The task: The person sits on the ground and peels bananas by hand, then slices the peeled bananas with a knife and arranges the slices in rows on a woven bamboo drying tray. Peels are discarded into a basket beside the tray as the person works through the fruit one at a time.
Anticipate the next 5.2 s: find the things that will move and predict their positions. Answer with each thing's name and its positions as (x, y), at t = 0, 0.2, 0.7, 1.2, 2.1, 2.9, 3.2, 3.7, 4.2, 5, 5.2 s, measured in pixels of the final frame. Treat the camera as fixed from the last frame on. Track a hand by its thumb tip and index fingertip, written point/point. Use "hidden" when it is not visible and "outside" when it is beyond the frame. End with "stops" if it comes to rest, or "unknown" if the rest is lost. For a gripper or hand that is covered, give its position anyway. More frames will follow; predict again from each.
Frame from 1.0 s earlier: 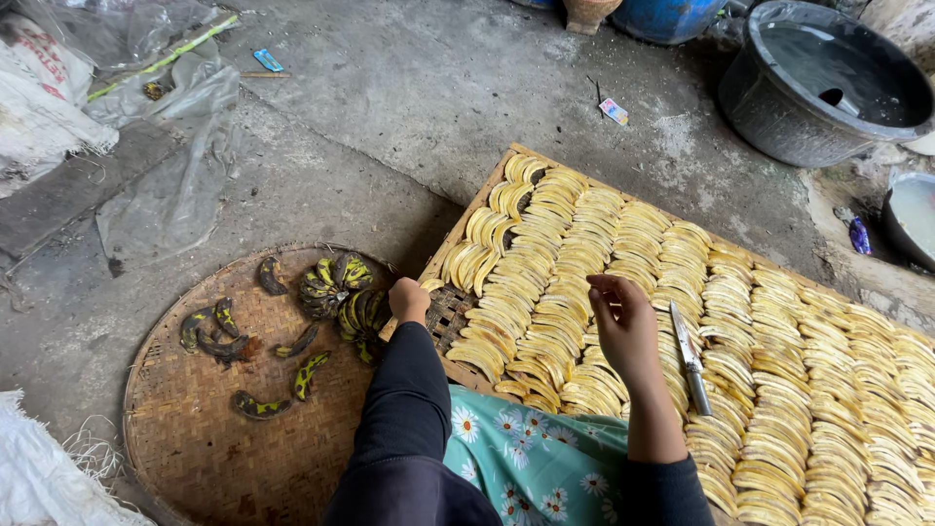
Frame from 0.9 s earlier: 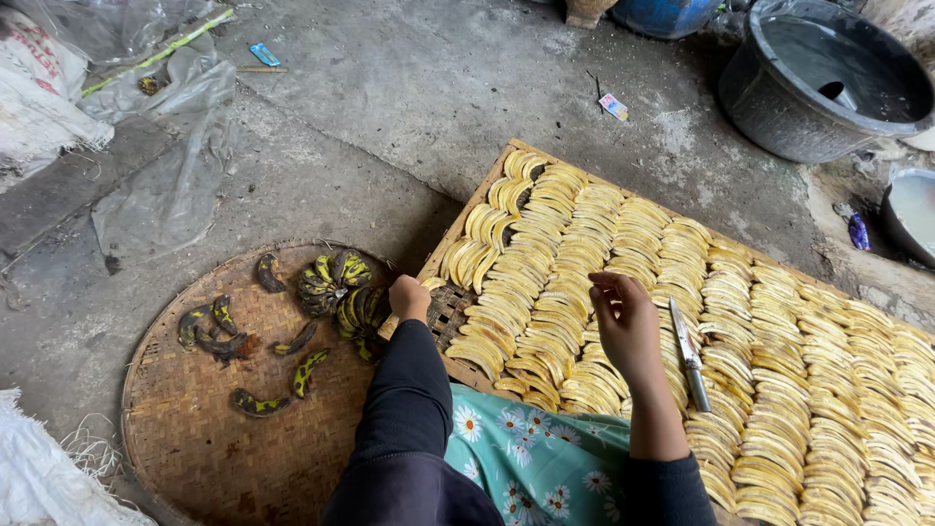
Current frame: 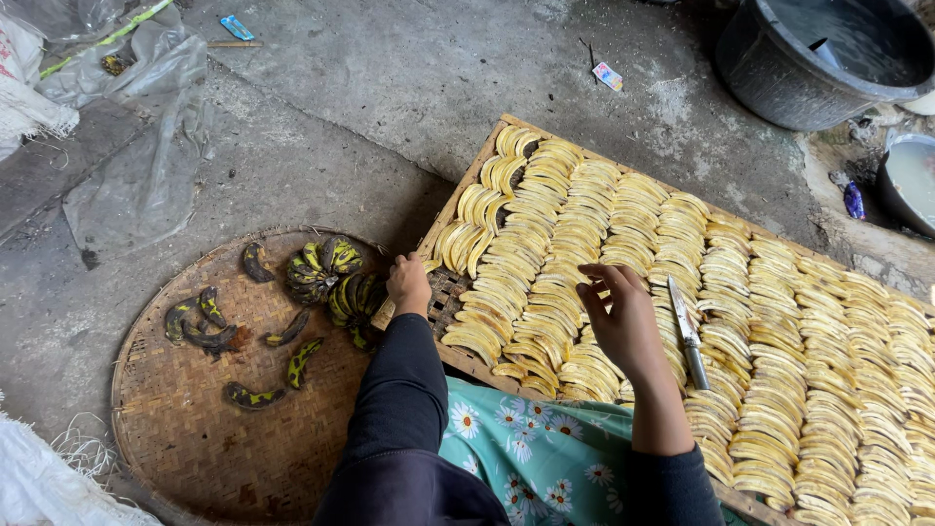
kitchen knife: (687, 333) (687, 333) (687, 333) (687, 333) (687, 333) (687, 333) (687, 333) (688, 326) (702, 331) outside outside
peeled banana slice: (430, 266) (432, 272) (416, 286) stops
left hand: (417, 276)/(411, 259) (419, 275)/(413, 261) (363, 298)/(347, 291) (274, 483)/(252, 485) outside outside outside outside outside outside outside
right hand: (580, 288)/(580, 269) (580, 293)/(582, 274) (716, 349)/(725, 332) (780, 419)/(789, 412) outside outside outside (711, 360)/(725, 349) (720, 356)/(743, 348) outside outside

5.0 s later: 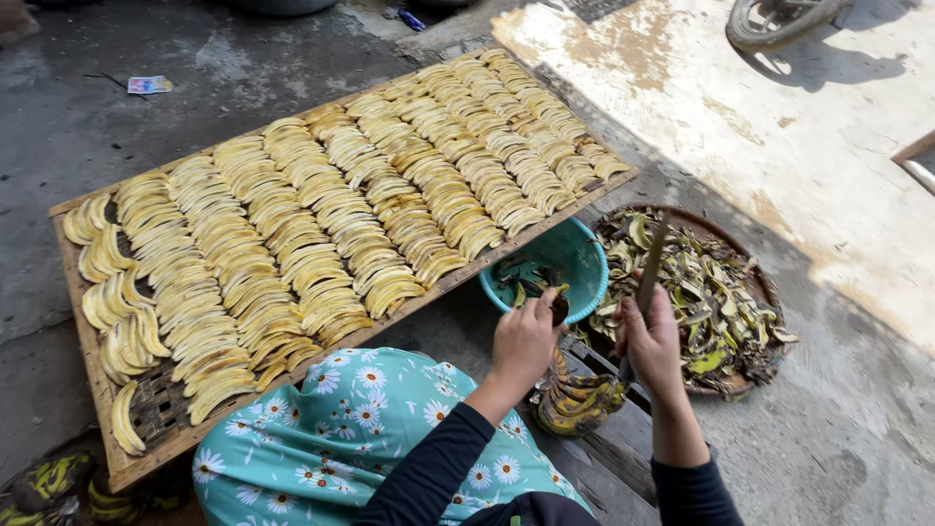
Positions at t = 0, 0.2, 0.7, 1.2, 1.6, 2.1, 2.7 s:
kitchen knife: (643, 300) (578, 309) (540, 304) (552, 301) (560, 313) (704, 276) (527, 269)
small dark-skinned banana: (555, 310) (546, 307) (524, 301) (508, 299) (504, 288) (467, 278) (501, 288)
left hand: (562, 327)/(547, 292) (539, 313)/(544, 284) (525, 305)/(524, 289) (524, 303)/(532, 286) (494, 289)/(495, 269) (451, 270)/(459, 256) (489, 281)/(495, 274)
right hand: (627, 303)/(631, 275) (580, 333)/(594, 296) (540, 327)/(553, 295) (558, 300)/(546, 301) (575, 298)/(552, 308) (703, 265)/(705, 263) (505, 278)/(503, 272)

